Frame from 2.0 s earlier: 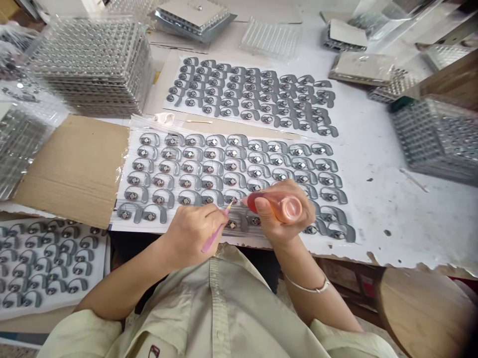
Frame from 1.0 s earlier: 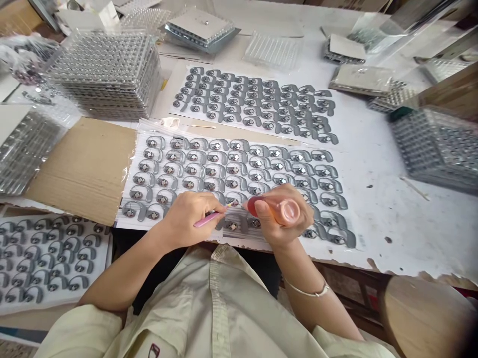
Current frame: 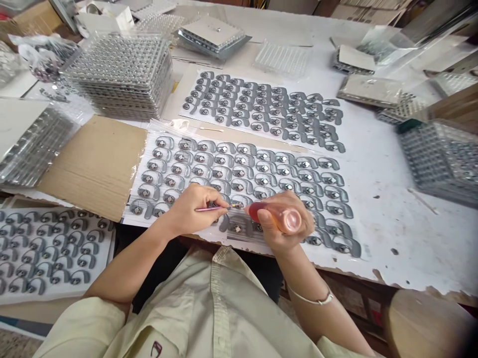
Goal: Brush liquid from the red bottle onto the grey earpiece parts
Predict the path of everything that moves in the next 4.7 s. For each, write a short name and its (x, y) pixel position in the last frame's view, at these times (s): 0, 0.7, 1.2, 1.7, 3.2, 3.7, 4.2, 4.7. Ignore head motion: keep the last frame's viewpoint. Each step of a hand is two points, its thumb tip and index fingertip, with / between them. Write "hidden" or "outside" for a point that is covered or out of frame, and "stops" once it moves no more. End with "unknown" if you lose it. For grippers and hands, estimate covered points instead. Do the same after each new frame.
red squeeze bottle: (276, 217) (327, 206) (350, 215) (299, 217) (269, 223) (271, 228) (275, 230) (286, 240)
small pink brush: (215, 208) (214, 211) (216, 247) (216, 256) (221, 260) stops
left hand: (225, 210)/(227, 212) (224, 214)/(227, 214) (226, 251)/(231, 252) (225, 250)/(230, 252) (226, 251)/(232, 253) (225, 253)/(233, 253) (225, 252)/(231, 252) (224, 252)/(228, 256)
right hand: (255, 207)/(265, 208) (338, 205)/(304, 201) (372, 210)/(337, 209) (304, 226)/(293, 199) (253, 219)/(265, 211) (253, 225)/(269, 216) (254, 227)/(271, 216) (273, 237)/(290, 225)

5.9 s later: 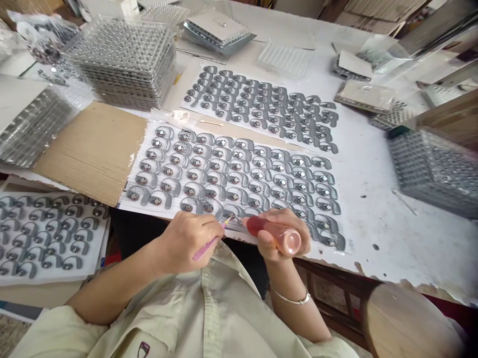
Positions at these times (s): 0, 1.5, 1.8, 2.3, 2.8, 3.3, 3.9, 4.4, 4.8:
red squeeze bottle: (273, 234) (274, 233) (273, 234) (271, 234) (269, 234) (272, 236) (267, 234) (308, 223) (346, 212)
small pink brush: (211, 240) (209, 231) (208, 230) (206, 225) (205, 220) (209, 214) (209, 212) (204, 218) (241, 246)
left hand: (216, 233)/(220, 239) (216, 228)/(220, 233) (215, 228)/(220, 231) (216, 225)/(219, 228) (216, 222)/(217, 224) (217, 218)/(218, 220) (216, 219)/(217, 221) (218, 222)/(219, 223) (246, 241)/(254, 243)

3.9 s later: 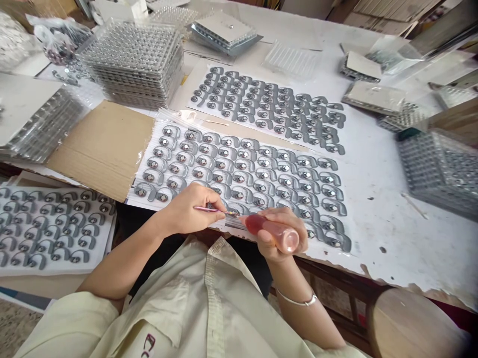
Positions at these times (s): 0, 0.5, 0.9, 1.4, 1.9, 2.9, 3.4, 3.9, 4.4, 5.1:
red squeeze bottle: (272, 232) (314, 221) (353, 211) (304, 211) (300, 212) (303, 219) (316, 230) (306, 226) (307, 229) (307, 233)
small pink brush: (214, 210) (209, 214) (246, 243) (253, 251) (251, 251) (250, 251) (249, 250) (248, 250) (248, 248) (243, 241)
left hand: (221, 216)/(223, 219) (223, 219)/(225, 220) (251, 239)/(259, 241) (258, 245)/(258, 244) (256, 246)/(257, 244) (254, 245)/(253, 245) (251, 245)/(255, 245) (251, 244)/(253, 246) (250, 242)/(253, 245) (249, 235)/(250, 240)

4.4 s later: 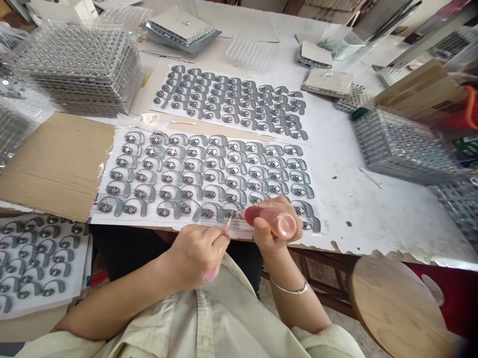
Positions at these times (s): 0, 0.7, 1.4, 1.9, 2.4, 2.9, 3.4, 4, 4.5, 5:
red squeeze bottle: (270, 220) (270, 223) (277, 246) (274, 243) (273, 243) (275, 238) (276, 237) (274, 236) (294, 235) (298, 187)
small pink brush: (220, 248) (215, 241) (215, 239) (214, 240) (212, 235) (207, 227) (206, 225) (206, 221) (206, 221) (217, 221)
left hand: (221, 241)/(225, 244) (219, 234)/(222, 239) (221, 233)/(224, 237) (220, 233)/(223, 237) (218, 232)/(223, 236) (216, 226)/(222, 227) (215, 224)/(222, 225) (218, 221)/(220, 223) (217, 222)/(220, 223) (223, 217)/(230, 216)
right hand: (252, 218)/(260, 208) (253, 220)/(260, 214) (258, 240)/(269, 229) (256, 235)/(266, 227) (256, 238)/(264, 231) (260, 232)/(267, 226) (264, 232)/(267, 223) (259, 231)/(263, 221) (297, 229)/(288, 220) (294, 182)/(287, 174)

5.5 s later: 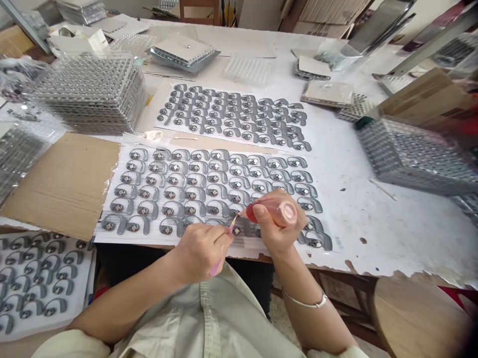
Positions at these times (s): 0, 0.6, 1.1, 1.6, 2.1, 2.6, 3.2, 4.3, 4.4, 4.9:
red squeeze bottle: (271, 212) (266, 212) (267, 211) (270, 213) (278, 215) (273, 216) (275, 219) (276, 223) stops
small pink brush: (224, 246) (223, 246) (224, 245) (224, 245) (224, 244) (223, 245) (221, 242) (218, 236) (218, 235) (215, 230)
left hand: (226, 237)/(234, 239) (226, 238)/(233, 240) (225, 239)/(232, 241) (226, 236)/(230, 242) (226, 236)/(234, 237) (226, 237)/(234, 238) (225, 235)/(231, 237) (223, 231)/(228, 235) (223, 230)/(228, 234) (222, 228)/(227, 228)
right hand: (254, 203)/(258, 211) (250, 204)/(256, 210) (252, 203)/(256, 211) (254, 202)/(256, 210) (263, 205)/(267, 210) (255, 205)/(263, 210) (256, 208)/(265, 215) (256, 212)/(264, 217) stops

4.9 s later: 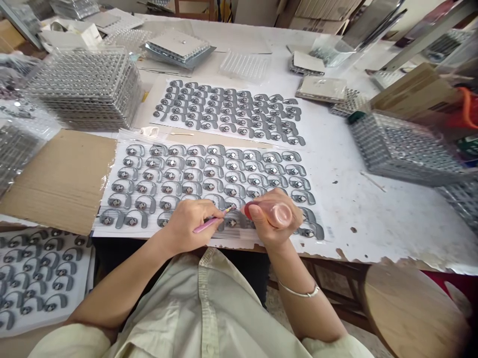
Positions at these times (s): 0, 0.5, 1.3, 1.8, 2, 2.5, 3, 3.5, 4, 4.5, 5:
red squeeze bottle: (267, 213) (265, 213) (267, 212) (264, 211) (264, 212) (306, 194) (279, 181) (261, 181) (259, 180) (258, 190) (264, 192)
small pink brush: (211, 222) (210, 217) (210, 213) (209, 212) (209, 211) (206, 212) (219, 210) (220, 214) stops
left hand: (219, 219)/(224, 220) (218, 216)/(223, 216) (219, 213)/(221, 213) (219, 212)/(221, 212) (219, 212)/(220, 213) (218, 211)/(220, 211) (223, 205)/(228, 207) (224, 207)/(227, 212) stops
right hand: (249, 204)/(257, 209) (247, 205)/(253, 210) (249, 204)/(253, 206) (247, 203)/(251, 206) (247, 203)/(250, 208) (308, 181)/(291, 191) (267, 172)/(264, 185) (246, 174)/(250, 182) (245, 174)/(249, 182) (243, 183)/(249, 185) (250, 184)/(250, 190)

